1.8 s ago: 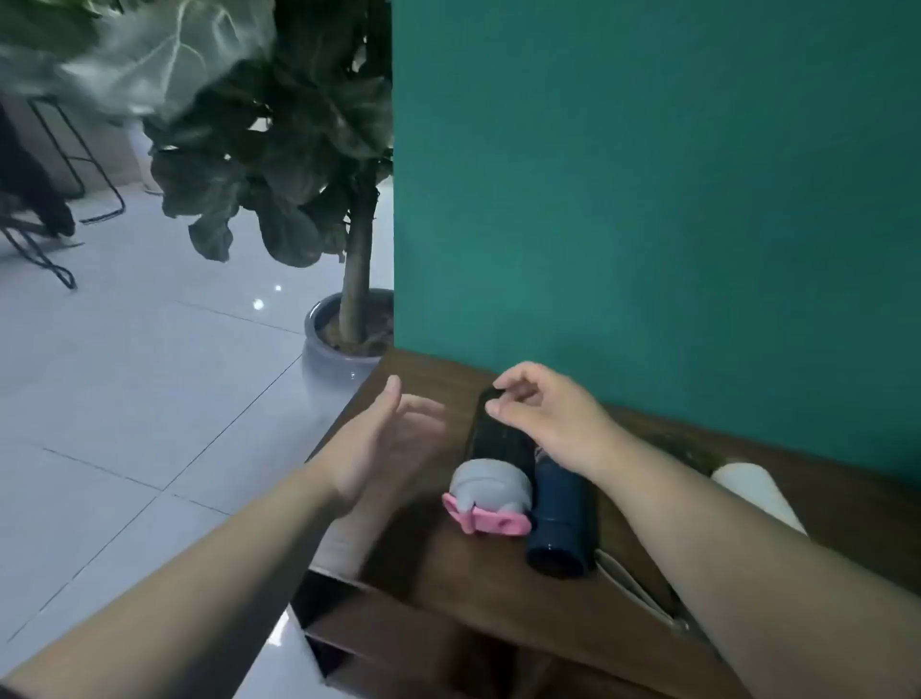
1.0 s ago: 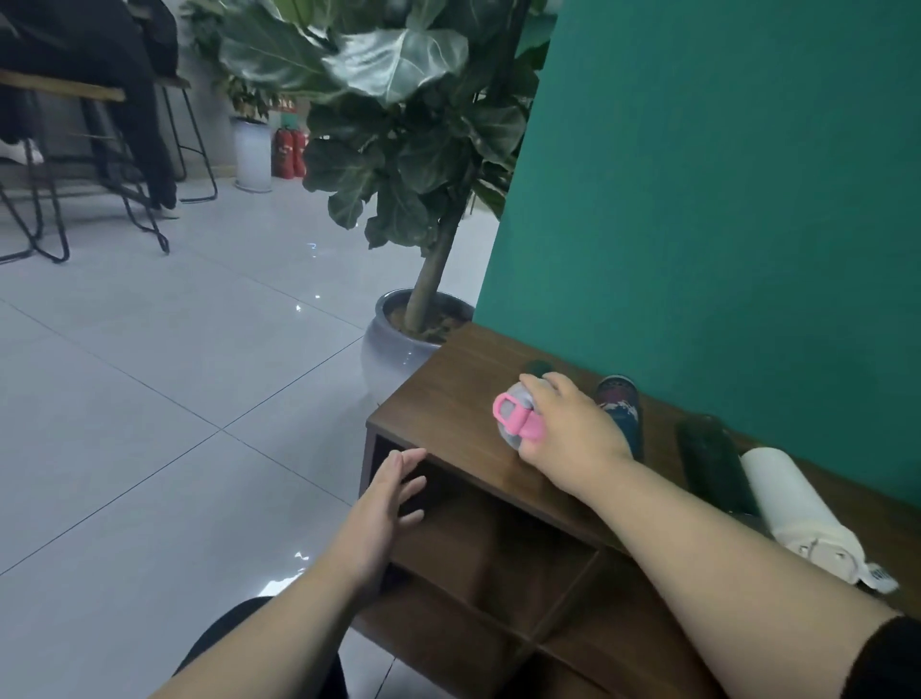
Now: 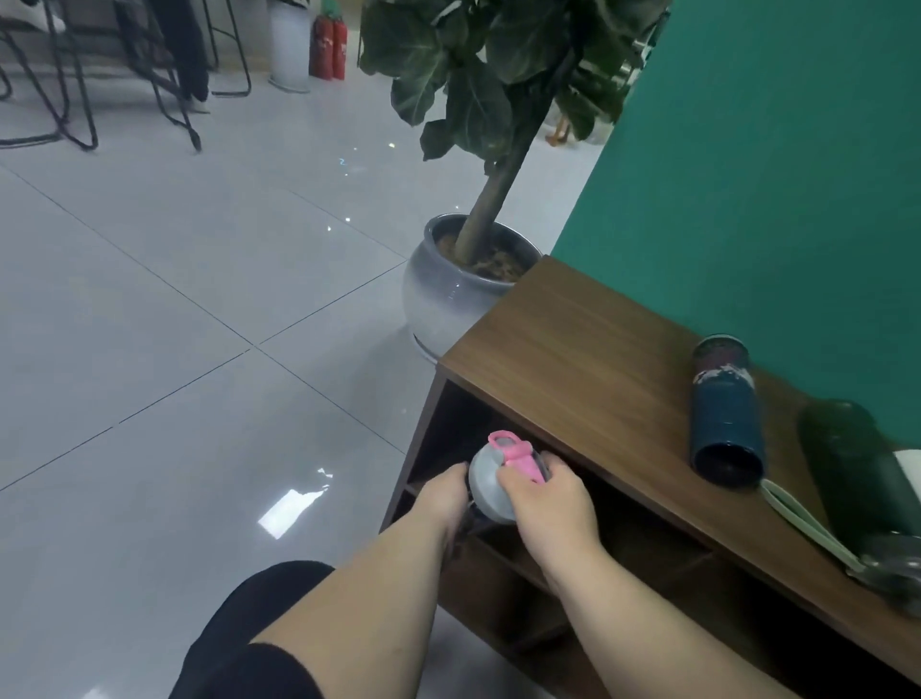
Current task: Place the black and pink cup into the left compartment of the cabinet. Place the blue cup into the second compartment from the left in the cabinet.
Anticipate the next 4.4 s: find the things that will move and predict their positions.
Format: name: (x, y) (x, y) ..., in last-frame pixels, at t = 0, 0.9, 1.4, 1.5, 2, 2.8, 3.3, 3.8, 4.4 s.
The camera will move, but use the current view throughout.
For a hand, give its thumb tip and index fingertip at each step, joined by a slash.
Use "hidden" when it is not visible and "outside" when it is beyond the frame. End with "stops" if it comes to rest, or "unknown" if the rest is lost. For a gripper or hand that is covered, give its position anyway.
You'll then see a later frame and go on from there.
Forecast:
black shaker cup with grey and pink lid: (497, 480) (484, 445) (487, 448) (482, 461) stops
blue patterned thermos cup: (725, 411) (725, 411) (725, 411) (725, 411) (725, 411) (736, 569) (602, 580) (589, 525) (575, 515)
left hand: (475, 476)/(488, 490) (443, 431)/(453, 452) (441, 428)/(457, 462) (437, 445)/(443, 467) (581, 538)/(582, 553) (541, 481)/(573, 531) (547, 538)/(556, 569) (557, 502)/(557, 521) (555, 491)/(565, 512)
right hand: (507, 474)/(514, 461) (467, 447)/(503, 429) (468, 470)/(517, 434) (482, 489)/(520, 456) (700, 449)/(760, 413) (797, 623)/(906, 545) (583, 609)/(631, 573) (566, 521)/(611, 503) (558, 499)/(594, 496)

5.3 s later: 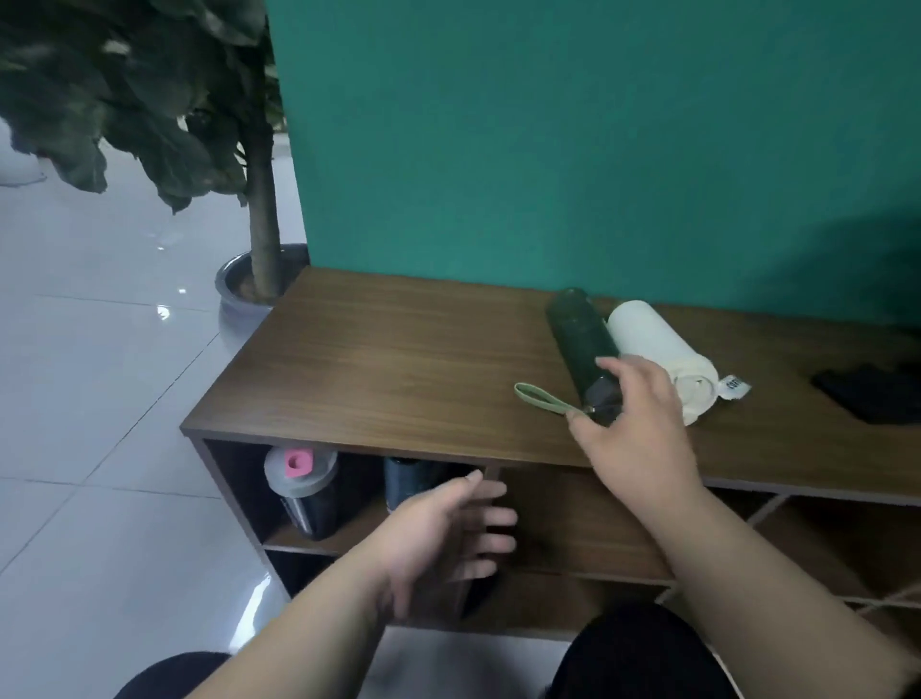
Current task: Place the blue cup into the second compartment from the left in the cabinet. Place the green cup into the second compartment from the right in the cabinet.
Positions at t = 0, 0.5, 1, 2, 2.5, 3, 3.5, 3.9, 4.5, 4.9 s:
dark green bottle with strap: (584, 350) (586, 357) (559, 395) (589, 565) (556, 517) (540, 509) stops
left hand: (474, 474)/(502, 492) (520, 468)/(537, 477) (533, 506)/(545, 515) (536, 531)/(535, 550) (540, 511)/(555, 500) (517, 477)/(549, 496) (517, 482)/(541, 496) (521, 486)/(549, 505) (545, 530)/(546, 540) (568, 541)/(567, 557)
right hand: (572, 415)/(594, 367) (556, 416)/(616, 362) (559, 472)/(591, 398) (605, 602)/(623, 544) (542, 495)/(579, 497) (531, 484)/(562, 474) (540, 513)/(558, 484) (534, 516)/(554, 486) (607, 507)/(597, 499) (656, 368)/(734, 334)

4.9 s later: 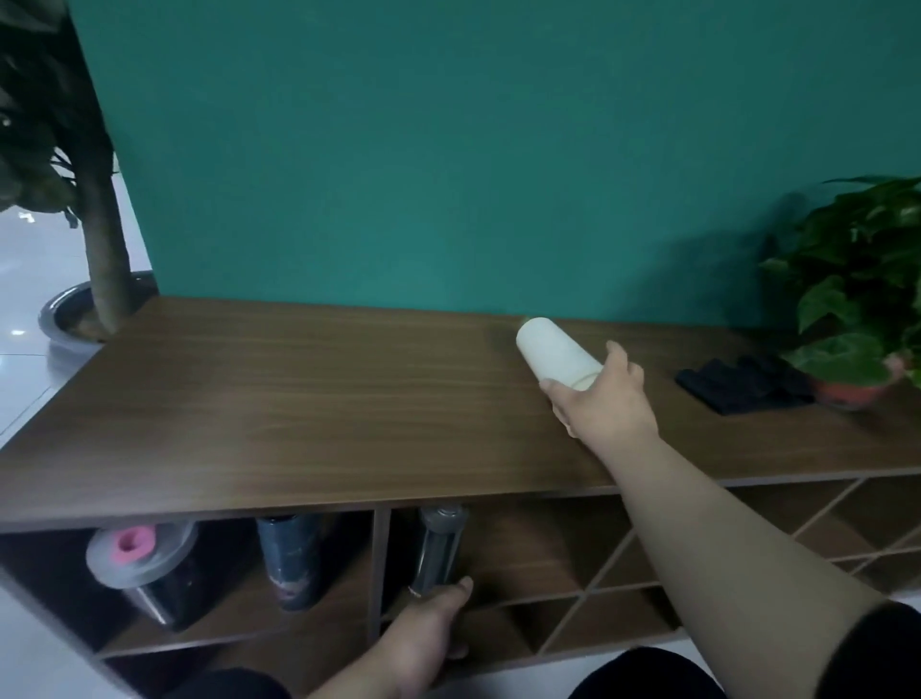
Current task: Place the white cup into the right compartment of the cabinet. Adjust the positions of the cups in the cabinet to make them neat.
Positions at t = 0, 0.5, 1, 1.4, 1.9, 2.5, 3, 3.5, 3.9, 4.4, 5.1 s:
white lidded tumbler: (563, 365) (637, 560) (535, 624) (544, 559) (527, 541) (529, 538) (535, 538) stops
left hand: (471, 577)/(473, 593) (464, 558)/(505, 595) (494, 590)/(515, 619) (511, 570)/(536, 590) (501, 544)/(511, 549) (509, 539)/(517, 546) (507, 509)/(514, 505) (523, 512)/(519, 502) (447, 575)/(433, 564) (444, 521)/(440, 497) (450, 528)/(428, 500)
right hand: (542, 383)/(608, 344) (668, 597)/(716, 484) (528, 689)/(588, 547) (530, 562)/(565, 530) (515, 541)/(542, 507) (525, 540)/(543, 494) (563, 555)/(546, 507) (553, 551)/(548, 491) (498, 608)/(485, 562) (474, 571)/(453, 513) (469, 568)/(451, 508)

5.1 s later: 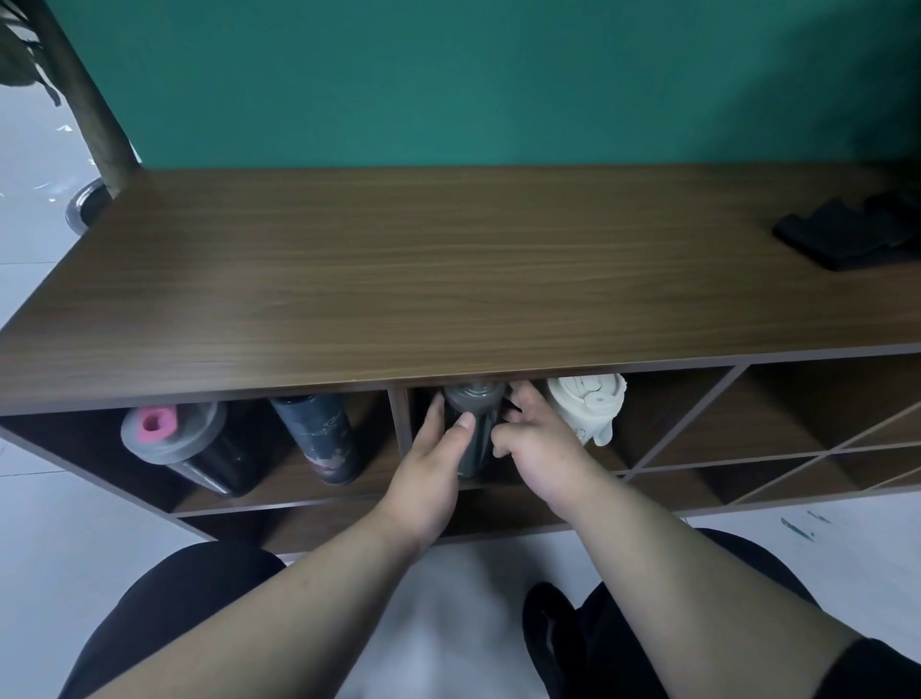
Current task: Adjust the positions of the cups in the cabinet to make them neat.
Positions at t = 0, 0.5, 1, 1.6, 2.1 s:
blue patterned thermos cup: (319, 437) (319, 437) (313, 433) (300, 426) (300, 426)
left hand: (474, 407)/(453, 379) (320, 440)/(321, 431) (270, 410)/(289, 380) (150, 475)/(142, 445) (90, 439)/(110, 421)
right hand: (497, 448)/(478, 387) (350, 504)/(368, 425) (298, 460)/(299, 410) (233, 531)/(248, 456) (176, 481)/(170, 439)

